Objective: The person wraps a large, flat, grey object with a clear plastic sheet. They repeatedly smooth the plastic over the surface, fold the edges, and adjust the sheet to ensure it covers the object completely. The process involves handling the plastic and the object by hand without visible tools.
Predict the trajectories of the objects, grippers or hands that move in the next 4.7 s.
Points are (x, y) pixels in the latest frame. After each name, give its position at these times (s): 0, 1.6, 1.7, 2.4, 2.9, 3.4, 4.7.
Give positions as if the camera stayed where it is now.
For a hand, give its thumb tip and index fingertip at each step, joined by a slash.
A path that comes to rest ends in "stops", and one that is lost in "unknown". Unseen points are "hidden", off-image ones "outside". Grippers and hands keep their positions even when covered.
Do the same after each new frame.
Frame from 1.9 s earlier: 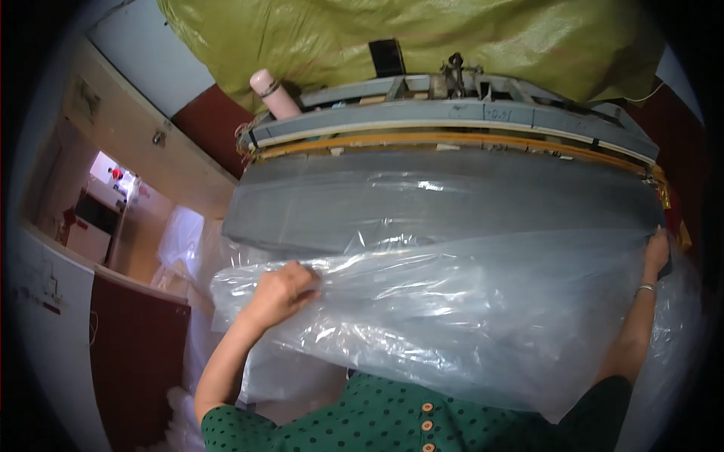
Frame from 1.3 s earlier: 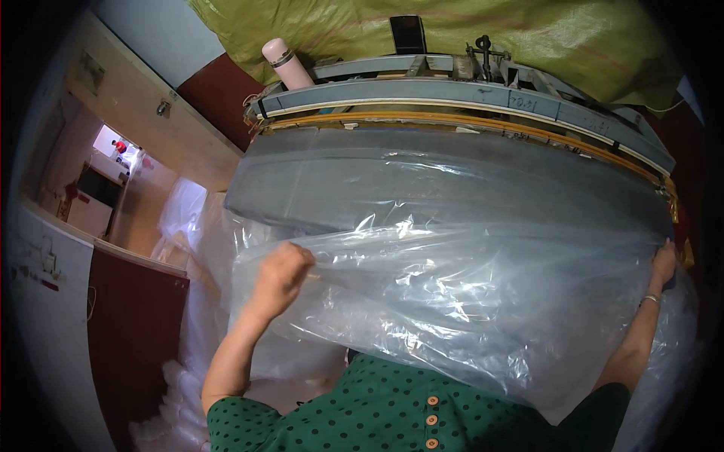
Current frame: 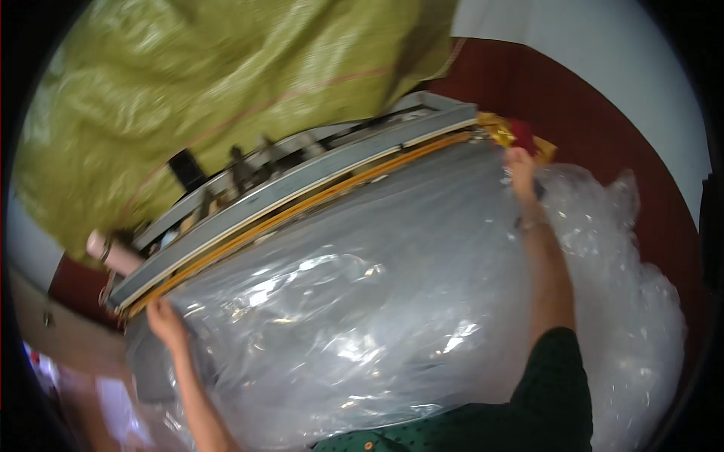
large clear plastic sheet: (362, 316) (340, 286) (345, 285) (296, 339) (289, 351) (394, 296) (337, 344)
left hand: (166, 298)/(167, 302) (154, 294)/(154, 294) (155, 292)/(154, 293) (148, 328)/(147, 328) (169, 362)/(141, 354) (322, 414)/(313, 395) (168, 417)/(176, 413)
right hand: (514, 152)/(512, 158) (467, 141)/(469, 139) (467, 140)/(471, 138) (298, 167)/(292, 152) (276, 259)/(286, 259) (534, 178)/(537, 178) (509, 169)/(514, 172)

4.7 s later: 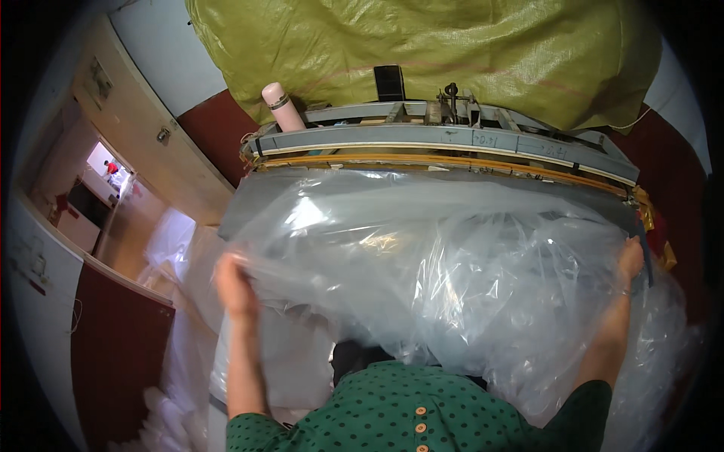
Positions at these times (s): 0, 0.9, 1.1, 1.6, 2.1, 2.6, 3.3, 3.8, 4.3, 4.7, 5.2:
large clear plastic sheet: (441, 282) (400, 240) (431, 263) (424, 288) (429, 283) (447, 281) (441, 259) (444, 260) (442, 249) (436, 252) (390, 254)
left hand: (238, 259)/(251, 260) (154, 146)/(151, 158) (282, 205)/(283, 185) (306, 214)/(305, 199) (322, 184)/(320, 186) (328, 181)/(325, 178) (251, 165)/(250, 170) (276, 170)/(276, 177) (279, 164)/(277, 169) (274, 168)/(273, 168) (248, 180)/(245, 179)
right hand: (630, 237)/(632, 243) (621, 232)/(624, 239) (631, 243)/(634, 251) (645, 260)/(644, 270) (644, 261)/(643, 268) (655, 264)/(655, 265) (629, 185)/(632, 190) (610, 194)/(609, 199) (609, 192)/(611, 196) (612, 197)/(614, 197) (395, 146)/(399, 131)

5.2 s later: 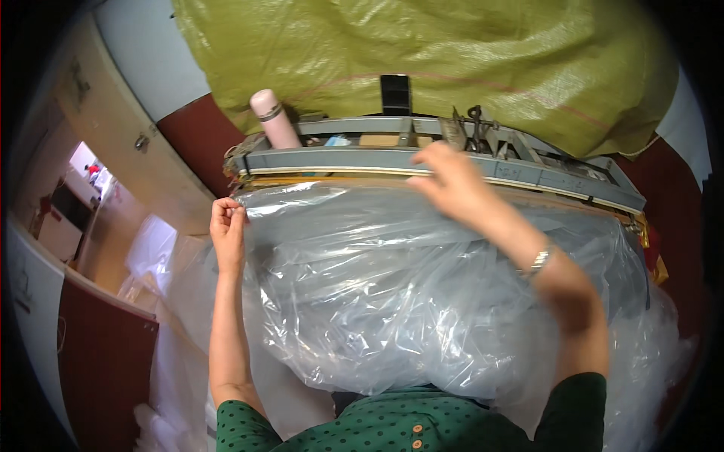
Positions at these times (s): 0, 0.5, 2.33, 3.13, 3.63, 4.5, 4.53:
large clear plastic sheet: (407, 294) (438, 301) (443, 339) (424, 333) (432, 309) (442, 321) (445, 320)
left hand: (244, 205)/(241, 204) (266, 282)/(252, 249) (302, 389)/(287, 364) (204, 339)/(210, 336) (254, 242)/(258, 230) (304, 200)/(302, 200) (313, 202)/(310, 202)
right hand: (425, 178)/(429, 160) (542, 243)/(543, 243) (628, 269)/(629, 270) (632, 271)/(633, 275) (633, 287)/(632, 295) (646, 333)/(646, 342) (647, 338)/(647, 347)

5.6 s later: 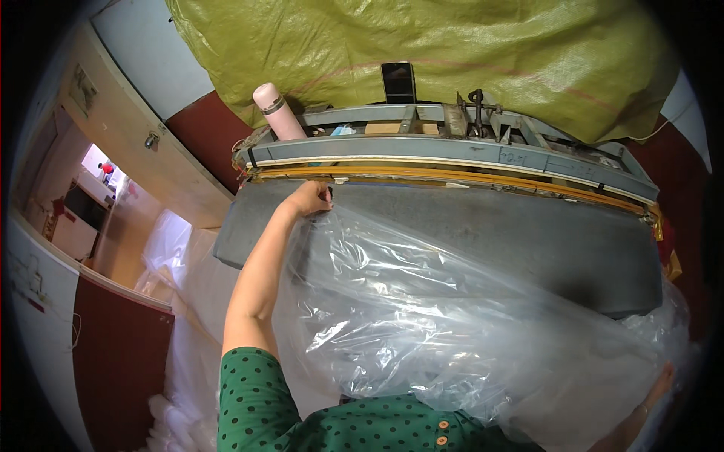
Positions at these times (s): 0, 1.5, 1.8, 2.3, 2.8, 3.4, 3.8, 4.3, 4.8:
large clear plastic sheet: (452, 333) (474, 268) (470, 266) (469, 267) (471, 277) (426, 288) (472, 340) hidden (580, 429)
left hand: (331, 209)/(326, 202) (260, 173)/(260, 180) (251, 179)/(251, 180) (244, 173)/(244, 175) (236, 201)/(235, 197) (245, 215)/(244, 209) (311, 224)/(309, 219) (563, 407)/(592, 373) (408, 307)/(413, 304)
right hand: (670, 363)/(670, 363) (643, 214)/(646, 220) (646, 218)/(649, 222) (648, 219)/(655, 217) (538, 385)/(547, 347) (526, 330)/(530, 318) unknown

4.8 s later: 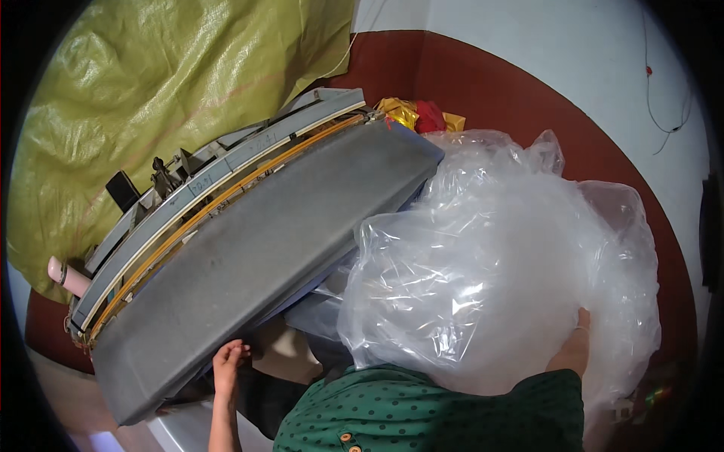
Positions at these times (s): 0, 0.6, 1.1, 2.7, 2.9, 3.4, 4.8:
large clear plastic sheet: (498, 282) (418, 283) stops
large clear plastic sheet: (181, 429) (181, 429) outside hidden outside (252, 366) (144, 264)
left hand: (238, 347)/(241, 343) (221, 363)/(225, 360) (168, 425)/(160, 419) (123, 378)/(141, 380) (139, 380)/(144, 373) (164, 419)/(165, 416) (105, 393)/(103, 396)
right hand: (583, 311)/(583, 307) (447, 298)/(429, 257) (504, 283)/(507, 272) (284, 360)/(263, 351) (366, 248)/(360, 246) unknown

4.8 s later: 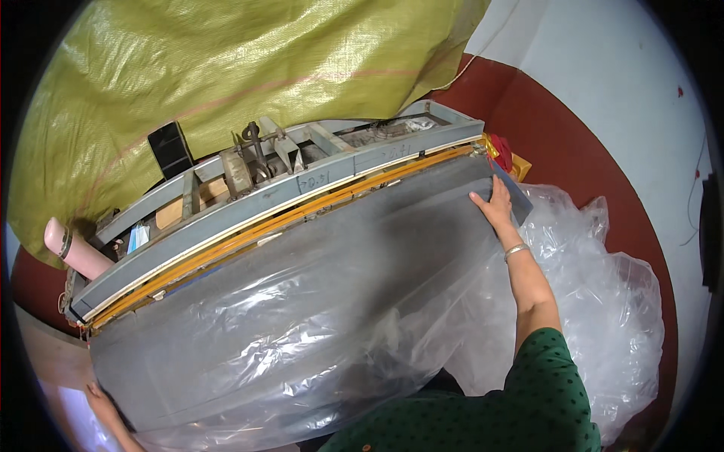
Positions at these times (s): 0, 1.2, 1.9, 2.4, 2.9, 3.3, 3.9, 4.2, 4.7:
large clear plastic sheet: (305, 339) (234, 425) outside outside outside outside (373, 436) (381, 417) (486, 375)
left hand: (97, 381)/(93, 382) outside outside outside outside outside (273, 400)/(266, 398) (123, 376)/(129, 364) (414, 395)/(414, 379)
right hand: (473, 193)/(495, 175) (460, 181)/(465, 168) (410, 149)/(412, 131) (235, 368)/(211, 354) (227, 406)/(237, 409) outside/(255, 436) (512, 296)/(483, 284) (513, 292)/(510, 287) (634, 170)/(640, 155)

